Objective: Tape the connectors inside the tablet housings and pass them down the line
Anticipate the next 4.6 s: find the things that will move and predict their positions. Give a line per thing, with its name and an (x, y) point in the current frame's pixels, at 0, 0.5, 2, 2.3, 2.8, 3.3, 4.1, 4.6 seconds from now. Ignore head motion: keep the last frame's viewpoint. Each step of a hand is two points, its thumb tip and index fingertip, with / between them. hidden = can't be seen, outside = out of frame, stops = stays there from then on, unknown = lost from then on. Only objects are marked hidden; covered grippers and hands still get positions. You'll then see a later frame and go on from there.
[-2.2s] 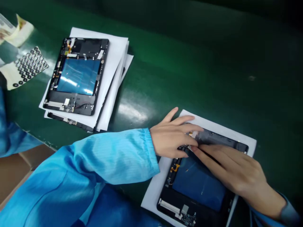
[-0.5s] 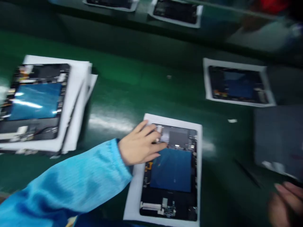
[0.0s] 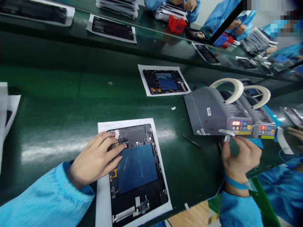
strip of white tape: (227, 137) (160, 156) (148, 155) (150, 155) (148, 156) (146, 159) (153, 151) (145, 161)
left hand: (119, 153)/(125, 146) (125, 152)/(125, 147) (147, 139)/(144, 141) (148, 140)/(144, 142) (148, 141)/(145, 142) (147, 141)/(145, 142) (157, 140)/(149, 143) (155, 141)/(147, 143)
right hand: (221, 142)/(232, 135) (173, 161)/(169, 154) (152, 150)/(150, 136) (153, 150)/(150, 139) (153, 151)/(151, 139) (152, 153)/(151, 139) (167, 146)/(171, 133) (158, 155)/(158, 146)

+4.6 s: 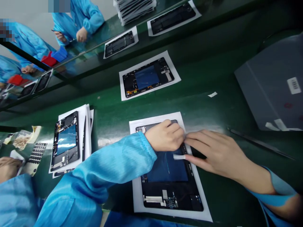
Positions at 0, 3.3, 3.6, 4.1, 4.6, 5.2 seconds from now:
black tablet housing on white foam sheet: (148, 77) (143, 117) (165, 155) (161, 159) stops
strip of white tape: (179, 157) (73, 124) stops
strip of white tape: hidden hidden outside outside (209, 128) (137, 127)
left hand: (182, 136)/(175, 138) (140, 129)/(151, 129) (160, 168)/(165, 161) (129, 156)/(128, 157) (139, 144)/(139, 134) (143, 145)/(144, 134)

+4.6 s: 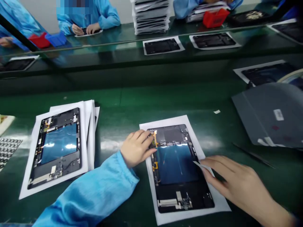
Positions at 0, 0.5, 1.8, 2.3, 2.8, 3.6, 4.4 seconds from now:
strip of white tape: (225, 139) (155, 130) stops
strip of white tape: hidden hidden hidden outside (193, 170) (162, 159) (164, 163)
left hand: (157, 148)/(153, 138) (159, 150)/(158, 139) (158, 150)/(159, 137) (152, 147)/(155, 143) (159, 153)/(159, 148) (159, 157)/(160, 147) (159, 154)/(160, 146)

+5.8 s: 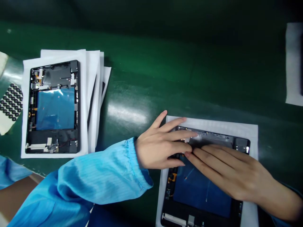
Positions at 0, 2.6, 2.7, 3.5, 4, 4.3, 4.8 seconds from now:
strip of white tape: hidden (241, 181) (234, 173) (255, 189) (230, 186) (224, 181) (228, 174)
left hand: (182, 164)/(188, 152) (215, 166)/(206, 151) (216, 161)/(208, 149) (257, 178)/(232, 167) (252, 167)/(229, 161) (237, 159)/(223, 154) (233, 166)/(227, 159)
right hand: (206, 165)/(190, 157) (262, 210)/(265, 201) (257, 200)/(260, 190) (261, 191)/(266, 188) (241, 187)/(243, 173) (233, 184)/(234, 163) (240, 173)/(236, 157)

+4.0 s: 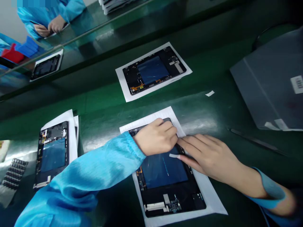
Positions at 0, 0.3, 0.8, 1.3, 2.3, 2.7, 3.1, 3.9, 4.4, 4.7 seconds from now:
strip of white tape: (174, 156) (173, 156) (175, 150) (178, 153) (177, 153) (172, 154) (173, 154) (175, 155) (175, 149) (175, 150)
left hand: (176, 136)/(169, 139) (167, 135)/(166, 136) (169, 141)/(169, 138) (169, 143)/(168, 139) (169, 141)/(171, 138) (169, 140)/(162, 137) (170, 144)/(167, 136) stops
right hand: (180, 153)/(179, 142) (177, 153)/(173, 139) (175, 143)/(172, 134) (175, 145)/(172, 134) (175, 145)/(172, 134) (174, 145)/(170, 133) (175, 144)/(170, 133) (174, 148)/(169, 134) (175, 145)/(169, 134) (176, 146)/(170, 136)

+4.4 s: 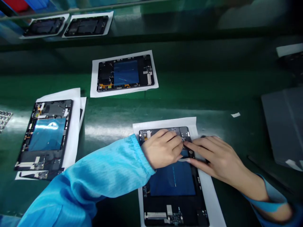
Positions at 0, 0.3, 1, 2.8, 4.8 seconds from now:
black tablet housing on white foam sheet: (172, 177) (172, 177) (172, 177) (31, 148) (43, 136)
strip of white tape: (184, 160) (186, 161) (194, 142) (63, 112) (63, 112)
left hand: (185, 153)/(181, 143) (185, 155)/(181, 144) (185, 154)/(181, 146) outside/(7, 120) (156, 162)/(152, 152)
right hand: (189, 157)/(186, 144) (190, 158)/(186, 146) (197, 147)/(193, 143) unknown

